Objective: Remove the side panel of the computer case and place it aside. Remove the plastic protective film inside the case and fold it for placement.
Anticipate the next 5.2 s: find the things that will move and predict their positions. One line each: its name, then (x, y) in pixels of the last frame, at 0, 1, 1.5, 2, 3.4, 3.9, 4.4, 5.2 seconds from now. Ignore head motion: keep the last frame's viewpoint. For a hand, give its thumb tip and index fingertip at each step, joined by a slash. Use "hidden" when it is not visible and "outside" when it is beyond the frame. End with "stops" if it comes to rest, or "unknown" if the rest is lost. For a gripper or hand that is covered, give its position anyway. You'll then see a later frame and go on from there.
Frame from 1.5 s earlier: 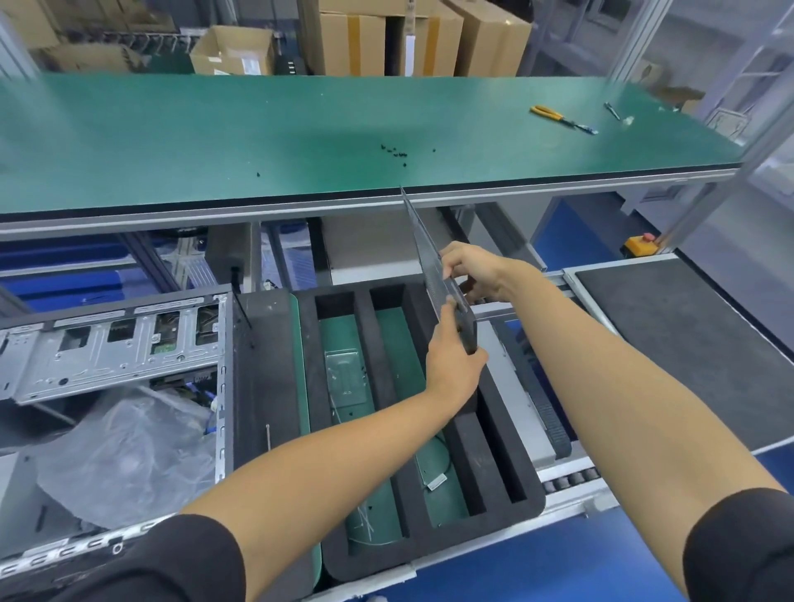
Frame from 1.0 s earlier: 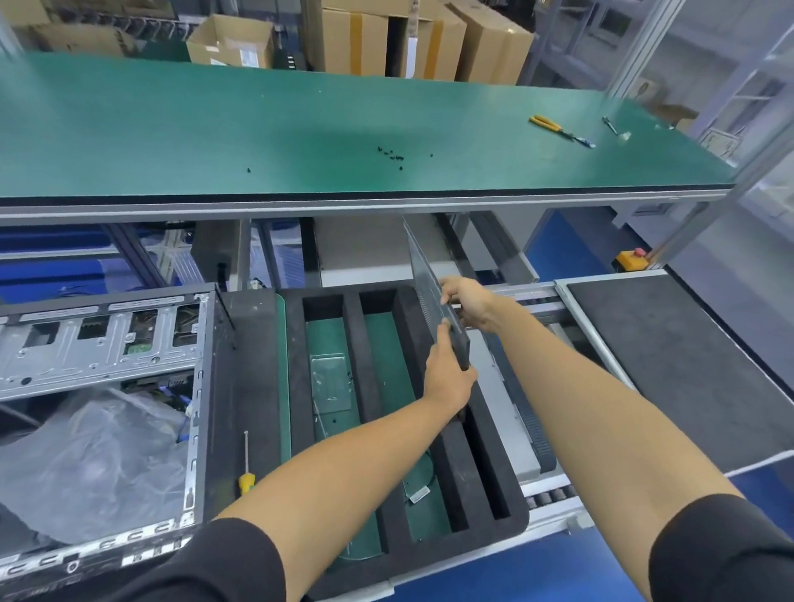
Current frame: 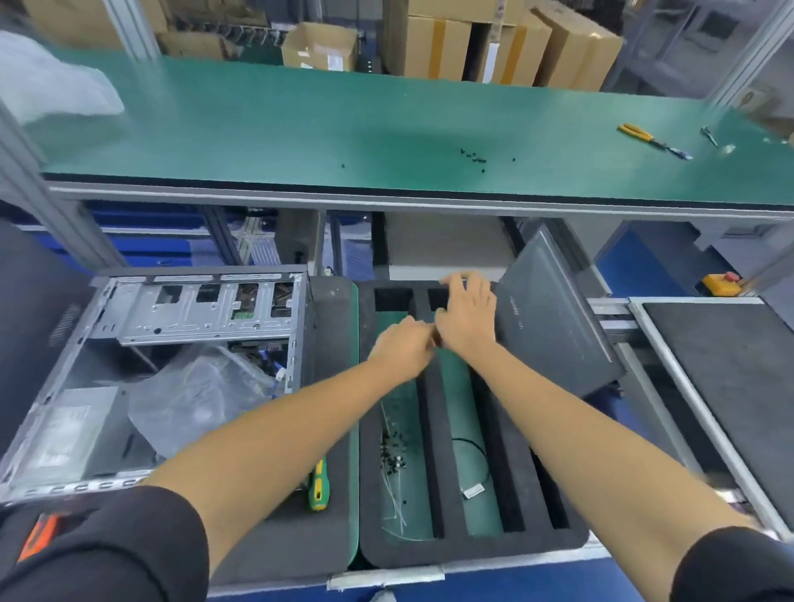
translucent white plastic film: (198, 395) (208, 405) (198, 351) (158, 300) (205, 345) (207, 365) (216, 349) (341, 334)
left hand: (424, 344)/(428, 347) (190, 424)/(212, 403) (112, 306)/(133, 320) (104, 294)/(116, 285) (94, 344)/(118, 341) (109, 325)/(128, 316) (149, 347)/(153, 316) (341, 332)/(333, 299)
right hand: (446, 315)/(445, 288) (228, 404)/(215, 384) (257, 365)/(227, 372) (207, 334)/(226, 319) (267, 339)/(253, 331) (281, 334)/(284, 317) (291, 334)/(298, 318) (374, 368)/(385, 343)

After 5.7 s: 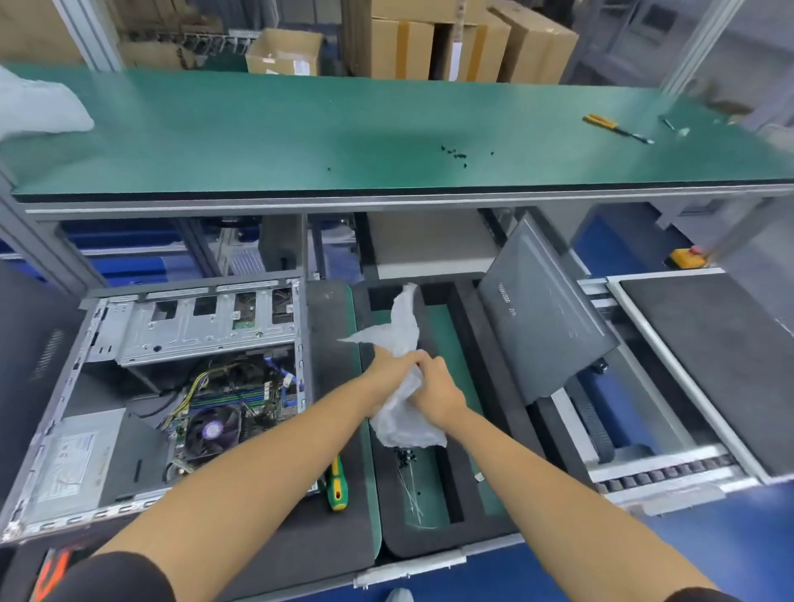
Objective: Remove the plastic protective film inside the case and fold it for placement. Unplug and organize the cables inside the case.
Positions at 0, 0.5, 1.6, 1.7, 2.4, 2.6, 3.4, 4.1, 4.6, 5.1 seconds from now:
translucent white plastic film: (399, 372) (456, 359) (463, 329) (464, 335) (474, 405) (477, 410) (486, 462) (466, 487) (452, 506) (452, 506)
left hand: (421, 356)/(407, 351) (453, 344)/(446, 355) (449, 364)/(444, 347) (446, 372)/(449, 358) (472, 439)/(457, 436) (473, 448)/(461, 443) (486, 477)/(472, 463) (241, 386)/(254, 364) (199, 468)/(228, 403) (195, 465)/(228, 403)
right hand: (407, 378)/(412, 377) (437, 388)/(451, 352) (464, 393)/(460, 364) (469, 375)/(468, 354) (495, 444)/(479, 438) (495, 441)/(483, 442) (478, 436)/(474, 438) (297, 344)/(304, 328) (332, 390)/(334, 394) (342, 430)/(340, 428)

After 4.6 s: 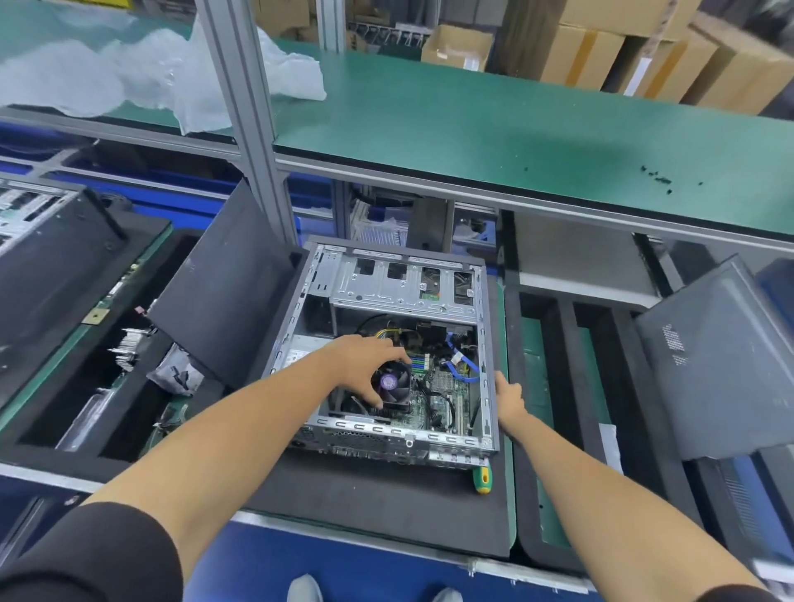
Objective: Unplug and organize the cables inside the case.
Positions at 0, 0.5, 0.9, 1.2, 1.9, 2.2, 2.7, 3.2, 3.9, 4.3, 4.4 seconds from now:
green and yellow screwdriver: (483, 477) (483, 477) (518, 376) (500, 339) (414, 346) (405, 311) (400, 268) (410, 255) stops
left hand: (382, 410)/(409, 361) (380, 406)/(409, 362) (402, 392)/(410, 346) (391, 326)/(390, 321) (388, 340)/(390, 342) (373, 312)/(373, 319) (368, 265)/(369, 266) (440, 325)/(427, 324) (448, 327)/(448, 337) stops
right hand: (494, 379)/(490, 383) (494, 420)/(488, 417) (515, 347)/(509, 358) (472, 316)/(470, 327) (414, 361)/(414, 352) (432, 321)/(423, 303) (475, 301)/(456, 293) (466, 297)/(452, 292) stops

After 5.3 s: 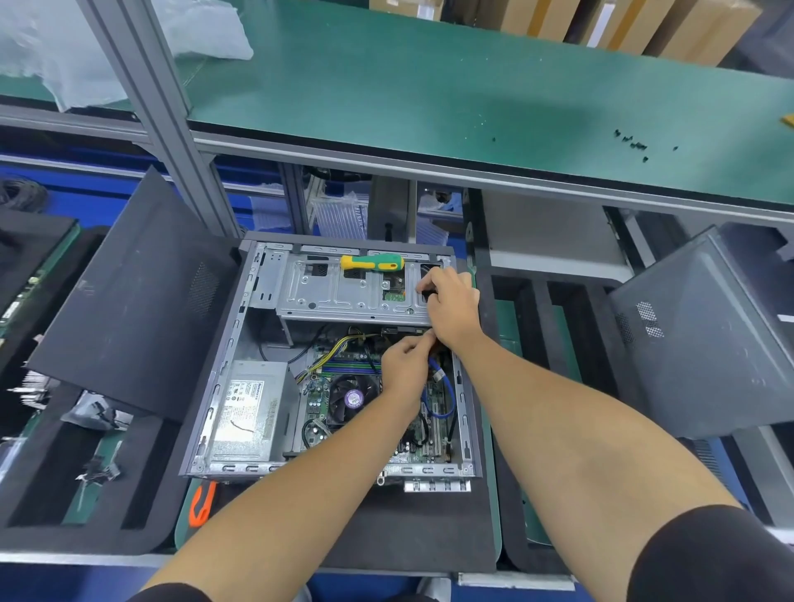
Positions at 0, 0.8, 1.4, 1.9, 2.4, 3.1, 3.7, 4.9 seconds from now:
black cable with connectors: hidden hidden hidden (372, 295) (366, 286) (298, 270) hidden hidden
blue SATA cable: (442, 387) (437, 392) (382, 351) (396, 354) (412, 348) (416, 314) (408, 324) (411, 338)
left hand: (432, 333)/(436, 352) (424, 346)/(424, 358) (344, 265)/(337, 287) (363, 227)/(354, 251) (373, 293)/(348, 287) (308, 279)/(316, 285) (337, 397)/(300, 391) (335, 364)/(336, 346)
right hand: (442, 294)/(419, 292) (439, 295)/(420, 292) (426, 294)/(419, 297) (372, 318)/(388, 334) (401, 304)/(406, 330) (426, 321)/(435, 345) (422, 327)/(427, 351) (434, 341)/(412, 350)

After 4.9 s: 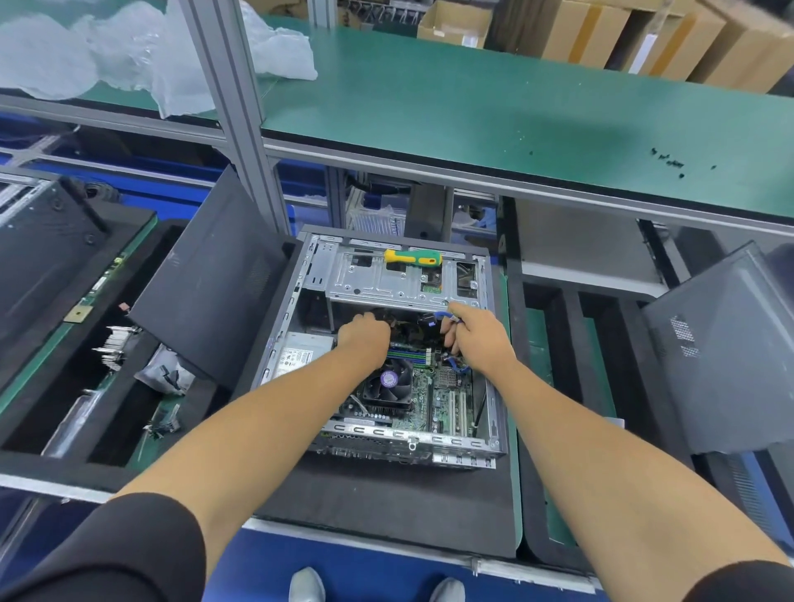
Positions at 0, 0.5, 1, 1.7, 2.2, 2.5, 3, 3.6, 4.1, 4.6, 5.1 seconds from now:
black cable with connectors: hidden hidden hidden hidden hidden hidden hidden hidden (374, 270) (366, 266) (470, 266)
blue SATA cable: (447, 320) (447, 319) (451, 306) (447, 314) (448, 313) (447, 313) (445, 316) (445, 312) (446, 329) (457, 335) (467, 340)
left hand: (373, 346)/(374, 332) (384, 341)/(369, 336) (381, 341)/(370, 336) (389, 329)/(377, 340) (383, 334)/(387, 339) (380, 333)/(388, 335) (385, 322)/(393, 322) (400, 339)/(396, 324) (392, 276)/(385, 273) (365, 259)/(360, 266) (467, 247)/(451, 244)
right hand: (467, 328)/(446, 335) (467, 329)/(446, 333) (477, 323)/(444, 303) (470, 325)/(445, 306) (470, 328)/(445, 307) (469, 328)/(446, 307) (471, 332)/(446, 309) (470, 331)/(447, 311) (458, 327)/(451, 335) (401, 350)/(402, 303) (465, 288)/(467, 260)

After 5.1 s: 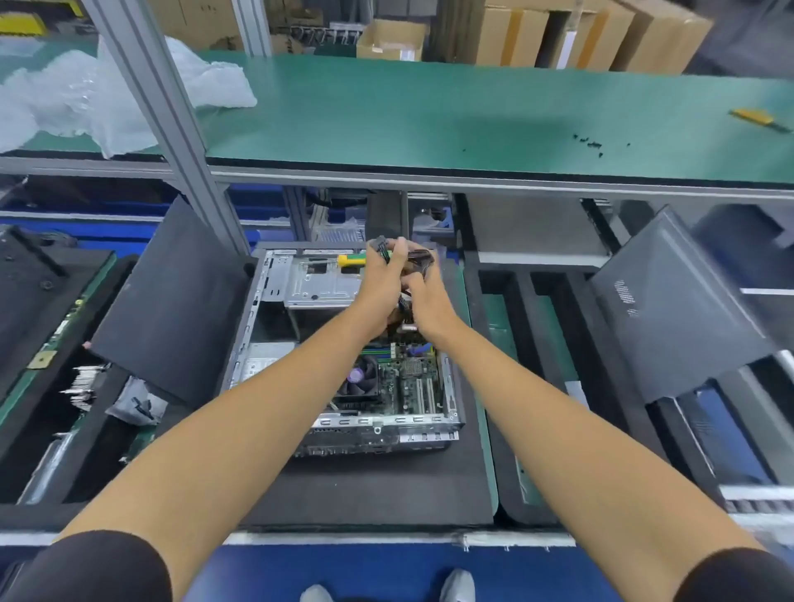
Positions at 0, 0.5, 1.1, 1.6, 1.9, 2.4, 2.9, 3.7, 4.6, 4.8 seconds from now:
translucent white plastic film: (576, 393) (576, 393) (590, 431) (588, 390) (585, 373) (590, 379) (593, 381) (554, 341) stops
black cable with connectors: (404, 256) (554, 323) (565, 377) (585, 391) (612, 426) (617, 469) (621, 476) hidden hidden hidden
blue SATA cable: (419, 349) (419, 349) (419, 349) (419, 349) (419, 349) (419, 349) (419, 349) (424, 302) (424, 330) (426, 330)
left hand: (402, 240)/(391, 240) (557, 327)/(566, 319) (556, 379)/(562, 372) (569, 394)/(577, 385) (608, 429)/(601, 412) (587, 479)/(583, 459) (601, 449)/(583, 415) (424, 302)/(411, 299) (402, 304)/(378, 315) (402, 303)/(372, 317)
right hand: (406, 278)/(406, 253) (556, 318)/(555, 300) (618, 479)/(612, 490) (594, 414)/(587, 414) (605, 387)/(589, 403) (592, 402)/(581, 406) (587, 389)/(586, 396) (447, 286)/(446, 290) (426, 291)/(425, 279) (425, 291)/(426, 280)

